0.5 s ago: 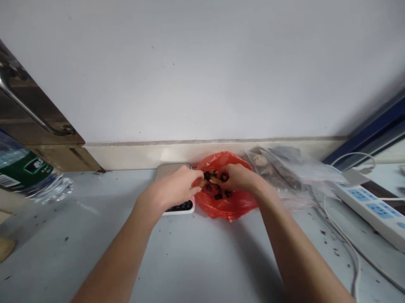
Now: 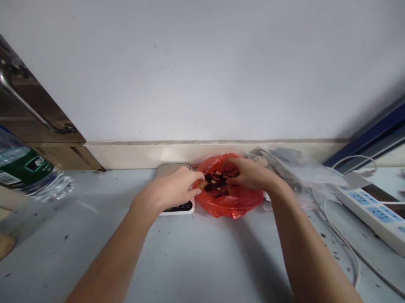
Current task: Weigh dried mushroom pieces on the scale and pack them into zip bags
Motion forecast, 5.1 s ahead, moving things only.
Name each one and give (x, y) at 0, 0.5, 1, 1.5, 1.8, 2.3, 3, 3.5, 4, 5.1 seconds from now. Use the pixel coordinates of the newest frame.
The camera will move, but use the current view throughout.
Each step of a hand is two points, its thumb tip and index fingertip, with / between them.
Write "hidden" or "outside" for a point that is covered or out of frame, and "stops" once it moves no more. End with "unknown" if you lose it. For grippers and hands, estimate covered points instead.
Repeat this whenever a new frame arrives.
clear zip bag: (307, 170) (307, 170) (307, 170) (307, 170) (307, 170) (307, 170) (298, 161) (291, 155) (204, 165) (183, 180)
pile of dried mushroom pieces: (215, 183) (216, 183) (227, 184) (226, 182) (218, 182) (215, 182) (218, 187) stops
left hand: (197, 191)/(195, 195) (199, 190)/(195, 196) (212, 186)/(213, 192) (210, 187)/(208, 198) (206, 184)/(204, 194) (183, 180)/(191, 179) (199, 180)/(198, 188) (214, 175)/(218, 172) (193, 146)/(183, 157) (194, 182)/(188, 198)
right hand: (230, 179)/(221, 173) (229, 179)/(223, 179) (276, 149)/(272, 145) (272, 151)/(267, 147) (226, 188)/(224, 188) (226, 187)/(223, 186) (235, 161)/(231, 166) (292, 147)/(281, 146) (225, 145)/(214, 154) (186, 184)/(201, 184)

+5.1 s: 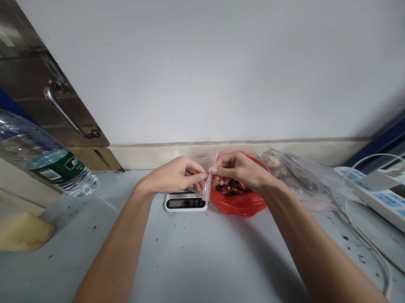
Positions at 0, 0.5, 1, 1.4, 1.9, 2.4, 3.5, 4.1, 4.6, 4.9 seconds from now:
clear zip bag: (200, 175) (200, 174) (200, 168) (206, 168) (222, 153) (240, 156) (146, 176) (145, 195) (152, 198) (152, 198)
left hand: (209, 178)/(203, 193) (207, 178)/(204, 192) (193, 167)/(193, 175) (205, 166)/(203, 174) (204, 143)/(192, 132) (238, 141)/(231, 141) (138, 166)/(132, 172) (155, 189)/(162, 177) (183, 169)/(190, 160) (240, 175)/(247, 178)
right hand: (203, 178)/(216, 180) (202, 178)/(215, 181) (215, 169)/(222, 174) (215, 172)/(208, 172) (242, 166)/(228, 149) (258, 168)/(253, 164) (147, 189)/(147, 194) (142, 223)/(141, 222) (212, 181)/(203, 183) (296, 146)/(291, 147)

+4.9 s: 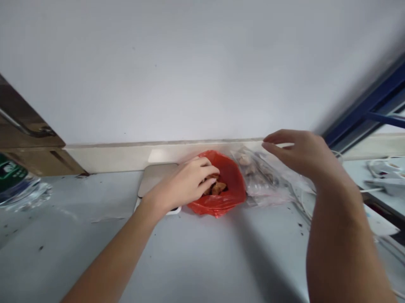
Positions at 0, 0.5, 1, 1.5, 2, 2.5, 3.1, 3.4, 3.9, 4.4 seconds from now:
clear zip bag: (278, 170) (259, 147) (174, 158) (167, 180) (170, 180) (171, 174) (188, 148) (198, 151) (200, 140) (93, 169)
left hand: (211, 176)/(219, 178) (212, 160)/(212, 141) (161, 139)/(158, 145) (173, 160)/(170, 164) (178, 173)/(179, 183) (165, 166)/(164, 173) (164, 142)/(164, 131) (182, 136)/(178, 138) (186, 129)/(183, 128) unknown
right hand: (261, 146)/(258, 147) (256, 140)/(257, 144) (197, 142)/(196, 162) (178, 176)/(186, 178) (176, 175)/(186, 166) (199, 167)/(194, 170) (189, 165)/(190, 130) (229, 166)/(233, 174) (215, 167)/(213, 158) (125, 172)/(123, 177)

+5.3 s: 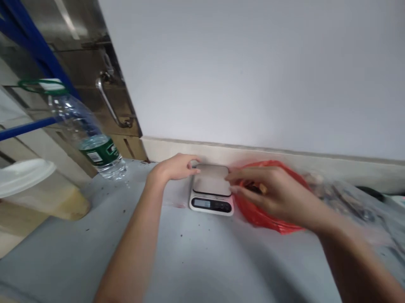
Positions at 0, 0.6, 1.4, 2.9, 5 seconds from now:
clear zip bag: (351, 206) (351, 206) (261, 166) (248, 165) (168, 185)
left hand: (199, 171)/(202, 164) (273, 191)/(277, 195) (257, 143)/(241, 145) (253, 161)/(252, 169) unknown
right hand: (231, 185)/(222, 187) (341, 181)/(341, 179) (296, 135)/(278, 162) (264, 169)/(256, 169) (170, 204)/(167, 208)

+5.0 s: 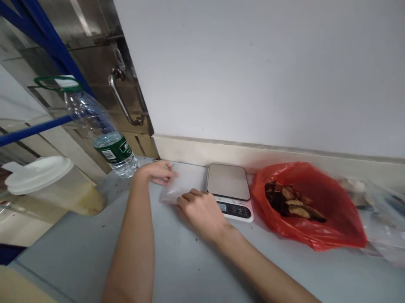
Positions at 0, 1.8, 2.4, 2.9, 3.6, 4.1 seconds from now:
clear zip bag: (389, 215) hidden (315, 181) (253, 178) (248, 186) (248, 187)

